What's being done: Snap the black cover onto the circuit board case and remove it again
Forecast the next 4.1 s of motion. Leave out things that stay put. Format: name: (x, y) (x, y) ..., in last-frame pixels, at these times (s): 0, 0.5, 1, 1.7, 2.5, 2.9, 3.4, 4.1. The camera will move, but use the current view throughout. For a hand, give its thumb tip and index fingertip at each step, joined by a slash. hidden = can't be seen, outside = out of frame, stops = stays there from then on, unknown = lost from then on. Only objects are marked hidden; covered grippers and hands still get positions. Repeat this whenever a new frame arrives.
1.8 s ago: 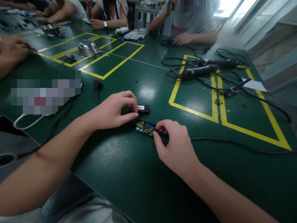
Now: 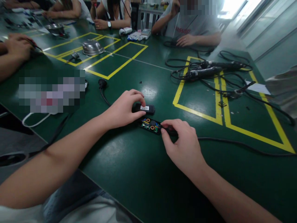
black cover with white label: (146, 108) (153, 125) (152, 124) (146, 109) (148, 108) (148, 108) (148, 108) (150, 113)
left hand: (144, 113)/(144, 109) (148, 129)/(154, 122) (148, 129)/(153, 124) (142, 112)/(141, 110) (141, 121)/(140, 121) (139, 120)/(142, 120) (137, 120)/(137, 124) (147, 119)/(151, 108)
right hand: (164, 130)/(160, 128) (161, 135)/(161, 118) (157, 131)/(156, 123) (160, 132)/(158, 128) (162, 130)/(159, 129) (165, 128)/(161, 130) (165, 127)/(160, 132) (162, 133)/(163, 116)

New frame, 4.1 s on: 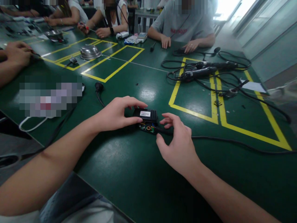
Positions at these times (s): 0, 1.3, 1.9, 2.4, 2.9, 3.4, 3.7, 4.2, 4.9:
black cover with white label: (146, 115) (141, 109) (142, 109) (142, 109) (142, 109) (142, 109) (142, 109) (146, 119) (148, 126)
left hand: (142, 120)/(147, 109) (137, 113)/(135, 110) (137, 124)/(136, 124) (136, 124)/(136, 125) (136, 122)/(137, 125) (136, 122)/(135, 125) (137, 117)/(137, 119) (143, 126)/(147, 114) (143, 130)/(150, 124)
right hand: (158, 134)/(159, 117) (157, 131)/(156, 128) (158, 130)/(154, 131) (160, 130)/(156, 133) (160, 129)/(157, 133) (160, 130)/(158, 135) (160, 130)/(157, 128) (158, 137)/(157, 122) (153, 133)/(152, 125)

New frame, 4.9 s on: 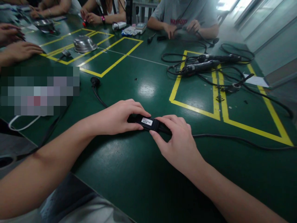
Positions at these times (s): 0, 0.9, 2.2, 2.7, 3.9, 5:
black cover with white label: (148, 123) (147, 113) (144, 107) (144, 107) (148, 115) (148, 123)
left hand: (143, 128)/(150, 121) (142, 118)/(146, 105) (137, 122)/(137, 123) (133, 121)/(136, 122) (142, 121)/(148, 111) (143, 127)/(149, 119)
right hand: (153, 130)/(152, 122) (154, 130)/(160, 109) (159, 128)/(155, 129) (162, 129)/(157, 129) (157, 134)/(159, 114) (153, 130)/(152, 120)

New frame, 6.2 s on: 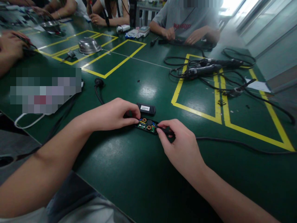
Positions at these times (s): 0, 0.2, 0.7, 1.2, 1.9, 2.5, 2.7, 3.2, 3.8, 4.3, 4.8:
black cover with white label: (146, 109) (146, 109) (146, 109) (146, 109) (149, 124) (148, 124) (148, 124) (146, 109) stops
left hand: (137, 122)/(137, 123) (136, 121)/(139, 122) (135, 120)/(134, 122) (141, 112)/(145, 106) (143, 128)/(150, 121) (141, 127)/(148, 120) (141, 128)/(148, 121) (141, 114)/(139, 108) (136, 122)/(136, 122) (135, 121)/(135, 121) (140, 118)/(136, 120)
right hand: (160, 129)/(156, 129) (161, 129)/(157, 128) (162, 129)/(158, 133) (161, 132)/(158, 124) (153, 130)/(153, 121) (153, 130)/(152, 121) (153, 130)/(152, 122) (157, 131)/(157, 124) (159, 129)/(156, 129) (161, 128)/(157, 132) (161, 128)/(157, 130)

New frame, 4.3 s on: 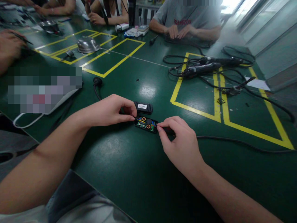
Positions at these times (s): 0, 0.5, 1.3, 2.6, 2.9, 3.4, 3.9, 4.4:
black cover with white label: (144, 107) (144, 107) (147, 122) (142, 107) stops
left hand: (135, 120)/(134, 120) (139, 117)/(135, 119) (142, 127)/(149, 120) (137, 113)/(135, 113) (136, 122)/(132, 122) (136, 120)/(135, 120) (135, 119)/(134, 122) (143, 111)/(145, 103)
right hand: (160, 127)/(156, 131) (160, 127)/(156, 129) (153, 130)/(151, 122) (157, 127)/(154, 128) (157, 128)/(154, 128) (160, 127)/(157, 128) (161, 128)/(157, 131) (153, 132)/(158, 114)

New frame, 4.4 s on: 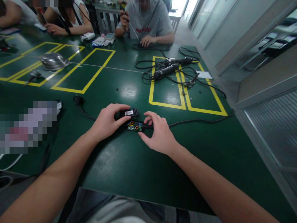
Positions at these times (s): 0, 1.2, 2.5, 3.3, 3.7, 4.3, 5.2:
black cover with white label: (129, 113) (136, 123) (130, 114) (130, 114) (130, 114) (129, 113) (137, 125)
left hand: (129, 117)/(129, 109) (135, 128)/(136, 125) (128, 126)/(126, 128) (126, 125)/(124, 126) (127, 125)/(125, 128) (127, 116)/(131, 113) (133, 128)/(139, 124)
right hand: (142, 132)/(142, 117) (138, 129)/(138, 121) (145, 127)/(144, 128) (148, 127)/(145, 128) (148, 126)/(146, 129) (147, 131)/(142, 118) (142, 129)/(140, 122)

